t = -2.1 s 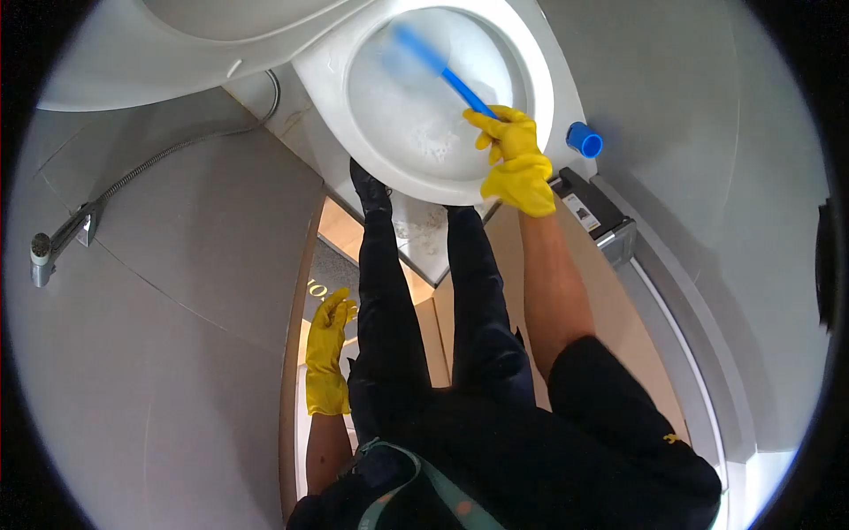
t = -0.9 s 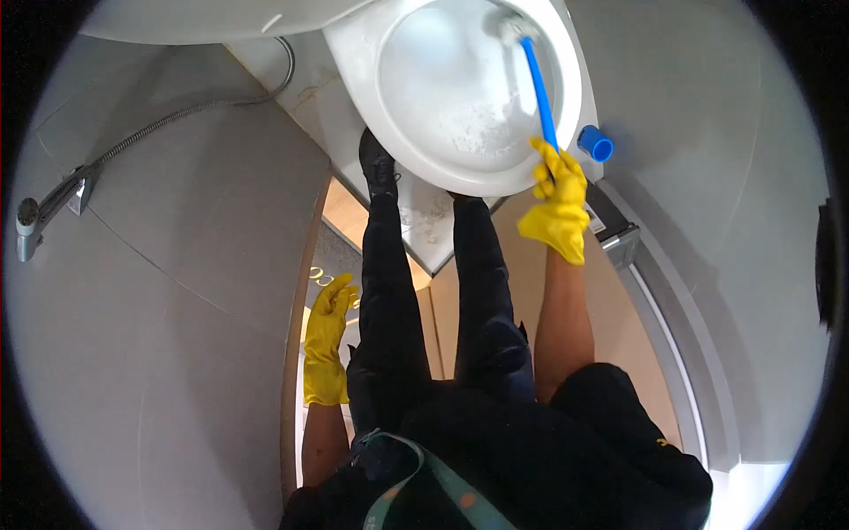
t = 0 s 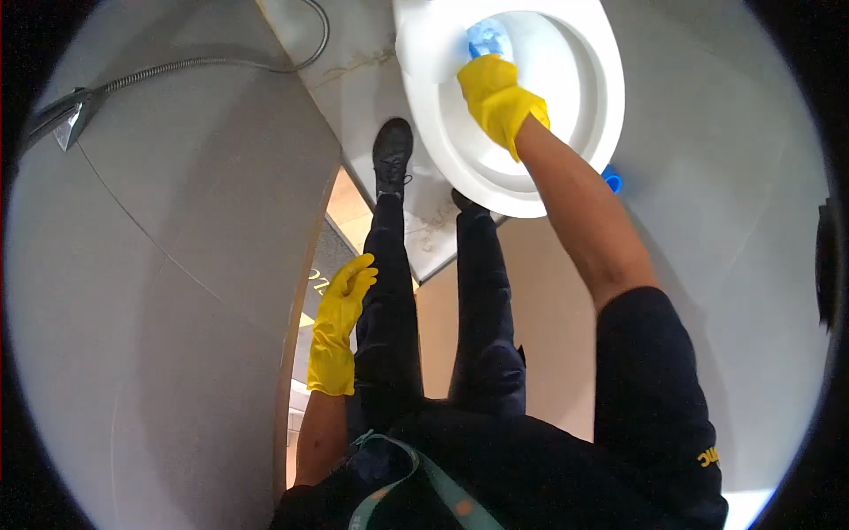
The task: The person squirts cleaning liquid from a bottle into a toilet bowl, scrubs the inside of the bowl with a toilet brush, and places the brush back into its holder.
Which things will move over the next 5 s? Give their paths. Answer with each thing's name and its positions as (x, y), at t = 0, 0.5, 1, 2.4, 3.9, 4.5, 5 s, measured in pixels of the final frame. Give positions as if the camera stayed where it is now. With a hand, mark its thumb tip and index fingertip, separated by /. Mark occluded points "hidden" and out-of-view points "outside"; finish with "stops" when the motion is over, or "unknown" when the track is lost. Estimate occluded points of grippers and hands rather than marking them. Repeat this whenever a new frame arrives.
blue toilet brush with white bristles: (483, 52) (485, 42) (485, 55) (528, 62) (493, 141) (509, 102) (497, 182)
left hand: (365, 271)/(368, 257) (360, 274)/(362, 259) (361, 266)/(363, 253) (350, 272)/(351, 259) (365, 272)/(367, 261) (363, 269)/(365, 257) (386, 254)/(390, 241)
right hand: (475, 87)/(472, 77) (502, 60)/(501, 47) (490, 84)/(486, 74) (549, 75)/(536, 53) (511, 185)/(524, 169) (526, 148)/(525, 141) (536, 236)/(540, 229)

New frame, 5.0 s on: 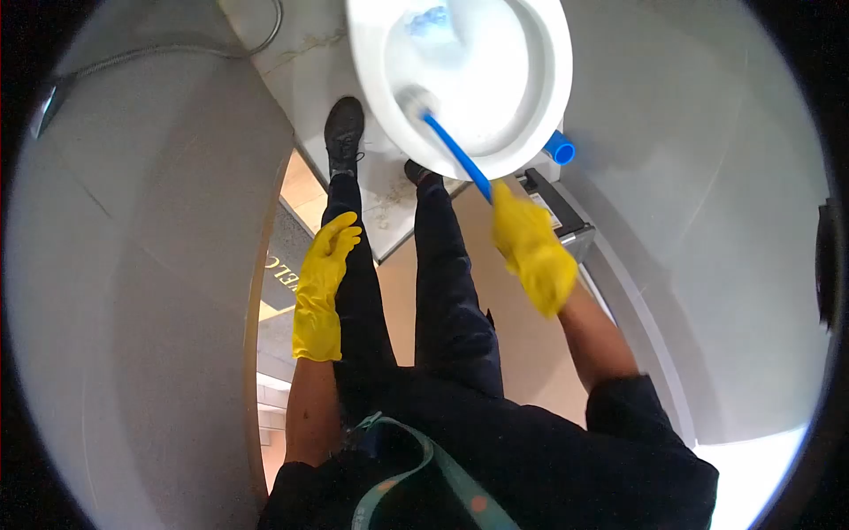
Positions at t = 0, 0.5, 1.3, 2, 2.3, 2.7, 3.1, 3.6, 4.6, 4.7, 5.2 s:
blue toilet brush with white bristles: (459, 154) (442, 93) (487, 50) (490, 114) (520, 63) (533, 85) (544, 114) (547, 63) (517, 83) (487, 81) (465, 53)
left hand: (346, 232)/(350, 218) (326, 243)/(328, 230) (331, 249)/(330, 237) (327, 253)/(326, 242) (339, 239)/(337, 223) (324, 253)/(325, 240) (336, 244)/(336, 232) (331, 251)/(331, 239) (320, 249)/(321, 236) (325, 248)/(326, 232) (322, 241)/(324, 227)
right hand: (500, 207)/(504, 200) (473, 146)/(474, 132) (454, 98)/(456, 92) (499, 172)/(491, 166) (544, 134)/(538, 121) (537, 149)/(532, 135) (539, 169)/(532, 152) (555, 105)/(544, 85) (537, 124)/(544, 111) (513, 125)/(514, 109) (495, 112)/(491, 93)

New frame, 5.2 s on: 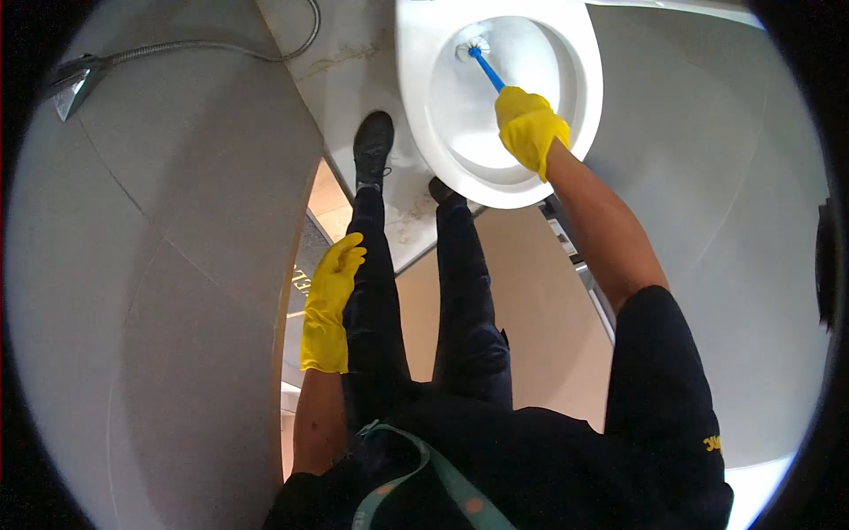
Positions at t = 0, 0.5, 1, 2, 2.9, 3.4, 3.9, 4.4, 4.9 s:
blue toilet brush with white bristles: (495, 78) (509, 114) (521, 141) (472, 142) (504, 88) (581, 158) (575, 122) (577, 98) (550, 92)
left hand: (352, 251)/(354, 237) (347, 247)/(351, 234) (360, 246)/(363, 232) (363, 256)/(362, 245) (356, 266)/(355, 255) (378, 257)/(376, 247) (383, 257)/(379, 245) (367, 264)/(366, 252) (337, 268)/(338, 255)
right hand: (521, 136)/(518, 117) (538, 148)/(539, 140) (537, 171)/(538, 166) (491, 180)/(496, 173) (491, 146)/(492, 121) (559, 183)/(562, 162) (562, 176)/(565, 165) (583, 143)/(577, 132) (559, 99)/(543, 88)

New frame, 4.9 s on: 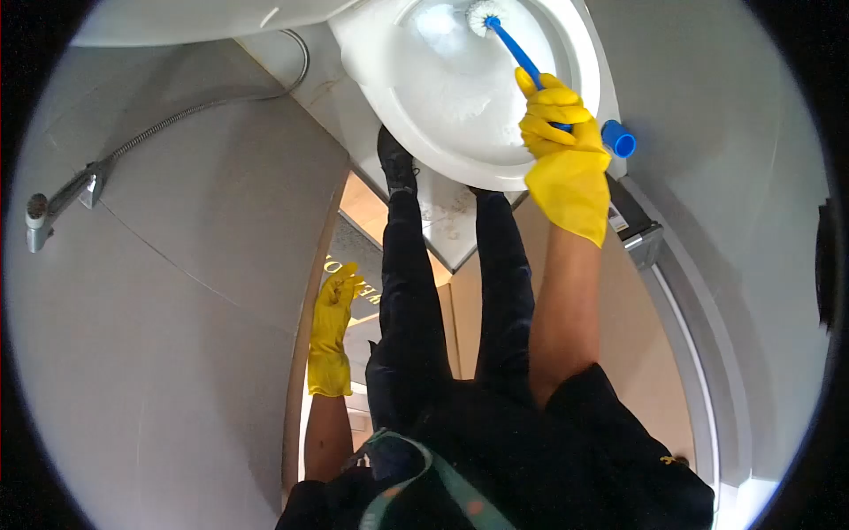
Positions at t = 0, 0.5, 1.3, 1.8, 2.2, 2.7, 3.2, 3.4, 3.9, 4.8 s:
blue toilet brush with white bristles: (525, 62) (459, 64) (424, 153) (474, 80) (470, 70) (465, 59) (463, 110) (438, 58) (480, 63) (575, 108)
left hand: (353, 281)/(355, 268) (358, 280)/(361, 269) (364, 278)/(366, 266) (364, 274)/(366, 262) (376, 267)/(378, 254) (373, 262)/(372, 249) (381, 261)/(380, 245) (373, 267)/(369, 253) (376, 274)/(376, 263) (375, 269)/(376, 258)
right hand: (536, 68)/(518, 60) (450, 102)/(449, 92) (448, 200)/(457, 190) (478, 135)/(482, 110) (490, 122)/(496, 113) (481, 101)/(489, 100) (466, 163)/(476, 153) (437, 111)/(443, 98) (514, 82)/(492, 79) (592, 166)/(574, 153)

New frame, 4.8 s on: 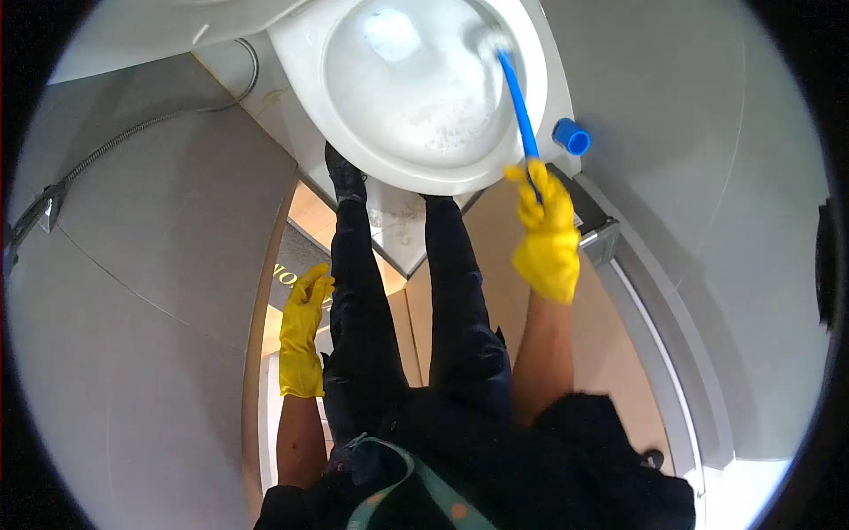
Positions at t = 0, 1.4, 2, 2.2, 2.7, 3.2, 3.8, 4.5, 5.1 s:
blue toilet brush with white bristles: (520, 109) (430, 197) (432, 246) (416, 249) (458, 245) (388, 77) (504, 175) (464, 105) (445, 87)
left hand: (323, 281)/(324, 269) (312, 281)/(315, 264) (314, 288)/(316, 273) (314, 292)/(318, 278) (313, 291)/(315, 276) (271, 246)/(271, 219) unknown
right hand: (537, 167)/(519, 155) (467, 235)/(470, 214) (434, 310)/(452, 280) (424, 313)/(437, 287) (470, 301)/(479, 284) (384, 136)/(393, 124) (505, 229)/(505, 209) (465, 139)/(462, 144) (436, 121)/(442, 118)

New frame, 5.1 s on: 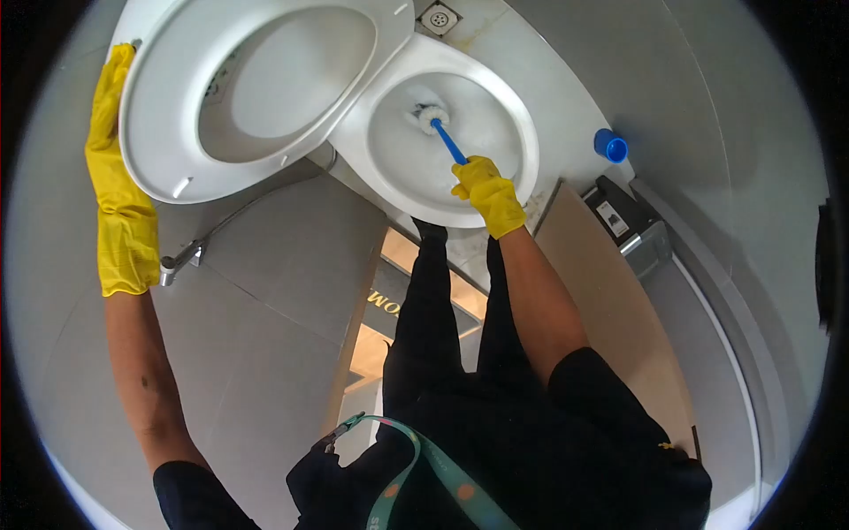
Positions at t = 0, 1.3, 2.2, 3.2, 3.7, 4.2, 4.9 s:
blue toilet brush with white bristles: (452, 147) (432, 135) (450, 168) (481, 227) (489, 227) (567, 234) (627, 174)
right hand: (451, 175)/(458, 170) (442, 155)/(446, 138) (460, 194)/(460, 194) (494, 260)/(491, 265) (503, 263)/(501, 265) (570, 282)/(560, 276) (620, 192)/(627, 186)

